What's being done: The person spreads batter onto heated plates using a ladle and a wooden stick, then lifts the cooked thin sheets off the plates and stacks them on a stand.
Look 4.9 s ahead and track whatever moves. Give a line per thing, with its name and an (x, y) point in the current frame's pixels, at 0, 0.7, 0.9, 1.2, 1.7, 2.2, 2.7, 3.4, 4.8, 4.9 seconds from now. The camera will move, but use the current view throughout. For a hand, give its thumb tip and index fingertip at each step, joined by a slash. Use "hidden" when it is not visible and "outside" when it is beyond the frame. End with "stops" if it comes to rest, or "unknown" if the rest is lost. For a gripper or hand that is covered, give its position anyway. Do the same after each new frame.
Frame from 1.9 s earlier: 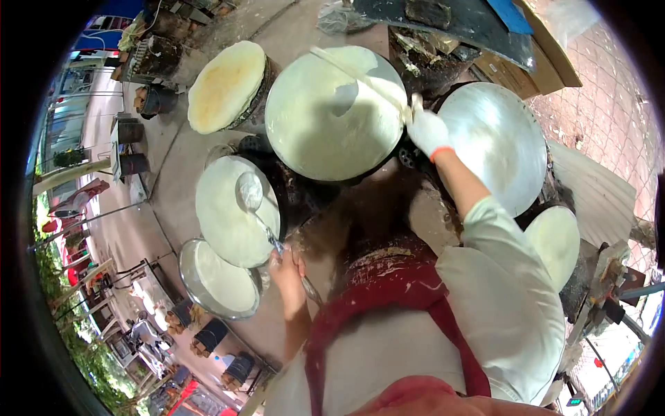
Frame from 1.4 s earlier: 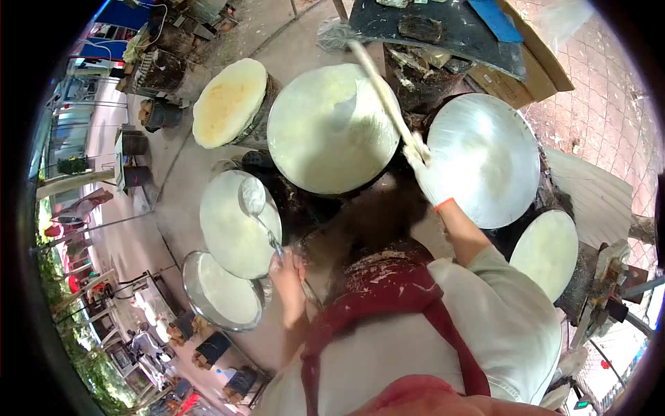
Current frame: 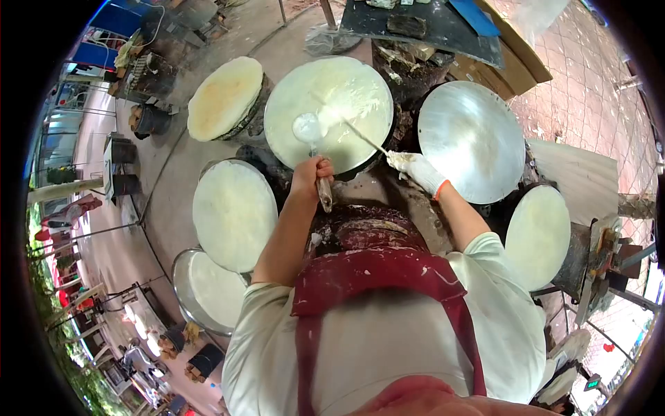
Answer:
metal ladle: (315, 154) (266, 152) (273, 151) (359, 180) (521, 308) (539, 343) (550, 320) (531, 350) (224, 321) (229, 314)
long flat wooden stick: (369, 141) (346, 180) (373, 196) (483, 284) (476, 388) (488, 407) outside outside (293, 332) (289, 331)
thin round cooked sheet: hidden hidden (451, 401) (451, 401) (451, 401) (439, 408) outside (544, 396) (533, 380) (533, 380)
left hand: (320, 154)/(325, 159) (263, 180)/(272, 178) (260, 157)/(269, 160) (344, 182)/(350, 196) (516, 302)/(513, 316) (540, 337)/(536, 349) (551, 314)/(547, 322) (524, 354)/(525, 355) (225, 330)/(224, 329) (228, 322)/(227, 321)
right hand: (393, 161)/(389, 159) (372, 194)/(374, 189) (379, 220)/(388, 205) (455, 313)/(466, 313) (454, 390)/(452, 404) (481, 396)/(471, 409) outside outside (309, 369)/(315, 360) (307, 368)/(311, 359)

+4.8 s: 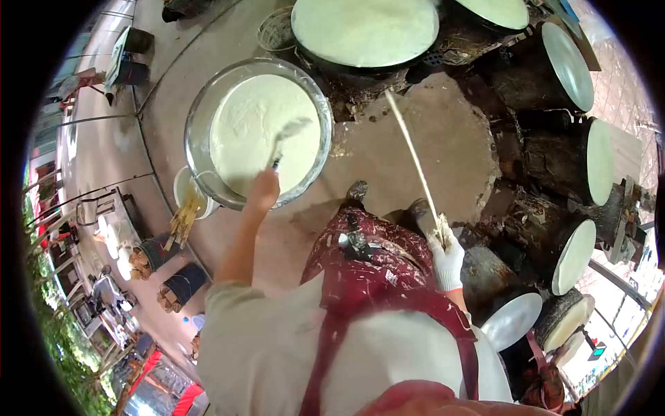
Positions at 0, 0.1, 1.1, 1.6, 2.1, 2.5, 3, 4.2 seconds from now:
metal ladle: (276, 158) (284, 154) (281, 241) (177, 142) (496, 271) (507, 372) (503, 363) (560, 318)
long flat wooden stick: (419, 168) (404, 172) (332, 251) (456, 221) (468, 318) (447, 367) (478, 367) (494, 366)
left hand: (275, 173)/(271, 174) (278, 167)/(273, 169) (272, 241)/(280, 237) (179, 141)/(199, 154) (486, 265)/(478, 277) (509, 368)/(501, 371) (498, 365)/(496, 362) (552, 318)/(551, 318)
right hand: (433, 236)/(442, 221) (425, 237)/(433, 221) (364, 298)/(366, 282) (429, 280)/(443, 264) (428, 337)/(433, 332) (419, 365)/(422, 366) (462, 366)/(458, 367) (483, 367)/(482, 363)

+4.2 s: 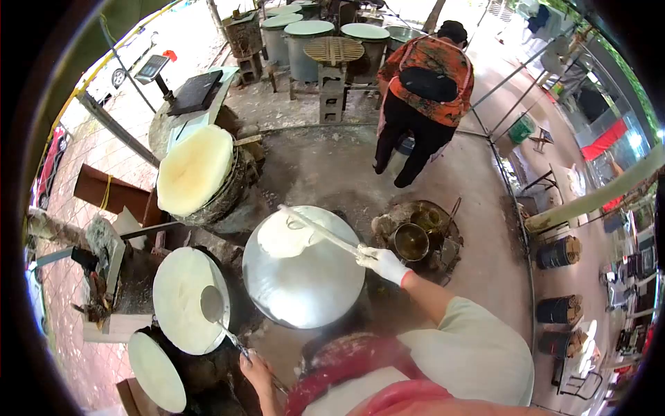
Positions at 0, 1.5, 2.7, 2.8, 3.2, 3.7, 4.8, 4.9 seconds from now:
metal ladle: (235, 340) (246, 314) (227, 405) (230, 409) (249, 406) (279, 397) (289, 366) (289, 365)
long flat wooden stick: (335, 238) (321, 258) (301, 300) (318, 305) (326, 285) (344, 261) (354, 264) (367, 249)
left hand: (251, 349)/(255, 353) (258, 329)/(255, 335) (242, 414)/(245, 415) outside (264, 411)/(268, 414) (294, 401)/(300, 401) (306, 374)/(310, 378) (307, 373)/(312, 374)
right hand: (357, 265)/(355, 259) (351, 248)/(342, 247) (309, 329)/(317, 331) (319, 329)/(322, 335) (346, 317)/(357, 317) (368, 284)/(376, 283) (385, 298)/(380, 294) (390, 283)/(385, 279)

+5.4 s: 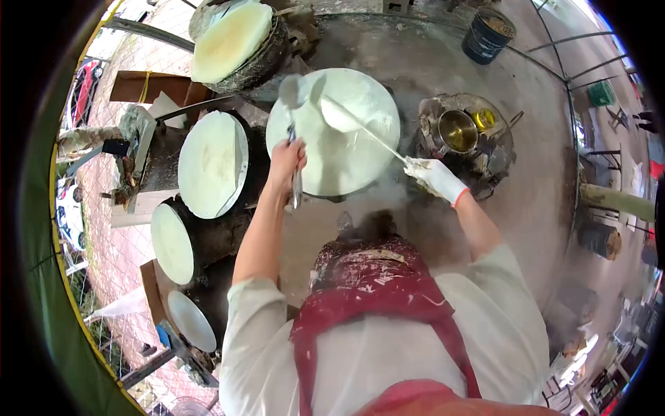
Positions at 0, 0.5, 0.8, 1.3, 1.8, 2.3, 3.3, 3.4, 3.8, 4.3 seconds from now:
metal ladle: (291, 132) (303, 168) (294, 177) (224, 248) (166, 304) (153, 298) (140, 279) (149, 289) (149, 323) (171, 328)
long flat wooden stick: (372, 134) (377, 152) (346, 159) (372, 182) (196, 232) (146, 188) (269, 6) (272, 7) (229, 35) (163, 308)
thin round cooked sheet: (210, 164) (210, 164) (210, 164) (210, 164) (210, 164) (182, 165) (227, 45) (219, 48) stops
left hand: (303, 140)/(304, 147) (311, 174)/(313, 177) (294, 180)/(301, 180) (223, 261)/(229, 259) (170, 314)/(172, 310) (156, 310)/(156, 305) (140, 293)/(139, 283) (150, 303)/(149, 292) (151, 329)/(151, 327) (171, 325)/(176, 326)
right hand: (410, 170)/(405, 167) (384, 199)/(386, 188) (377, 199)/(372, 199) (374, 208)/(375, 196) (210, 223)/(195, 213) (154, 175)/(151, 171) (258, 19)/(263, 21) (266, 22)/(276, 19) (224, 49)/(241, 40) (174, 310)/(172, 299)

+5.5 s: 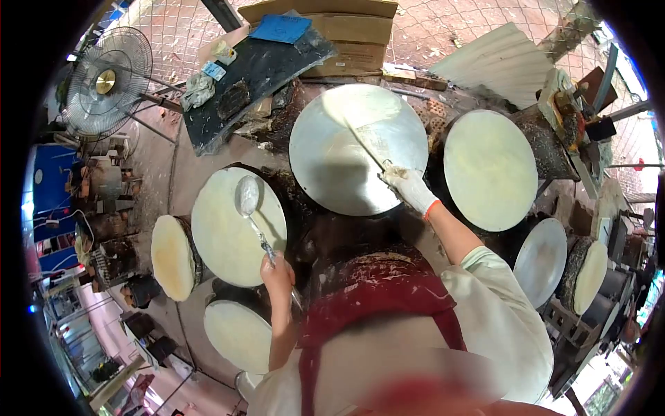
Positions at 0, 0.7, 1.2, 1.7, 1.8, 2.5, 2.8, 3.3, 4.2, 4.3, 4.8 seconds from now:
metal ladle: (264, 241) (286, 246) (290, 255) (288, 217) (294, 203) (287, 240) (247, 270) (268, 284) (319, 272) (317, 272) (302, 291)
long flat wooden stick: (369, 152) (372, 137) (362, 160) (371, 163) (371, 123) (344, 200) (312, 202) (347, 208) (407, 194) (403, 145) (367, 133)
left hand: (279, 252)/(283, 257) (301, 252)/(306, 258) (307, 263)/(310, 270) (298, 227)/(295, 232) (303, 219)/(296, 221) (297, 267)/(296, 266) (260, 283)/(265, 285) (281, 295)/(286, 297) (337, 285)/(341, 288) (334, 285)/(338, 287) (321, 302)/(325, 303)
right hand: (385, 177)/(385, 179) (408, 158)/(404, 156) (408, 166)/(399, 161) (422, 153)/(412, 149) (415, 134)/(410, 127) (352, 226)/(349, 228) (311, 219)/(317, 220) (362, 234)/(373, 234) (425, 208)/(429, 194) (429, 178)/(439, 162) (407, 160)/(405, 145)

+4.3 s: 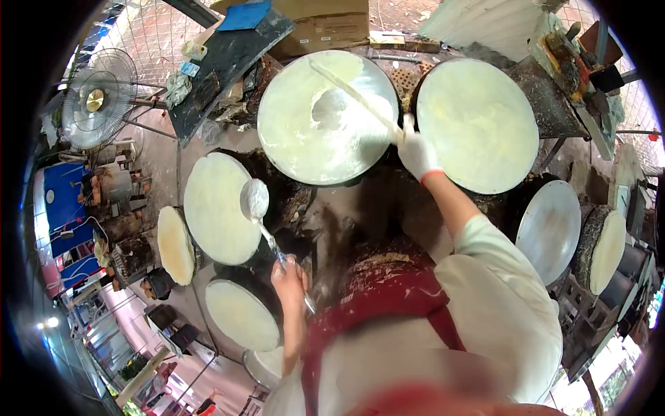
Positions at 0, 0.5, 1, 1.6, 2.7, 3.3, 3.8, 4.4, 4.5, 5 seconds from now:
metal ladle: (272, 243) (260, 263) (264, 251) (271, 229) (289, 189) (304, 166) (273, 204) (266, 361) (265, 385) (288, 367)
long flat wooden stick: (366, 105) (310, 97) (387, 122) (370, 127) (373, 158) (337, 163) (359, 128) (308, 256) (297, 276) (298, 350)
left hand: (290, 256)/(295, 259) (279, 274)/(284, 275) (279, 258)/(285, 260) (287, 238)/(294, 241) (296, 189)/(296, 196) (305, 162)/(304, 163) (272, 222)/(276, 219) (266, 366)/(272, 361) (271, 391)/(276, 387) (294, 373)/(297, 374)
right hand: (399, 137)/(410, 119) (357, 117)/(357, 102) (410, 158)/(408, 164) (409, 153)/(407, 151) (404, 190)/(408, 177) (369, 194)/(370, 184) (394, 174)/(393, 164) (353, 282)/(350, 266) (340, 305)/(337, 291) (329, 368)/(325, 357)

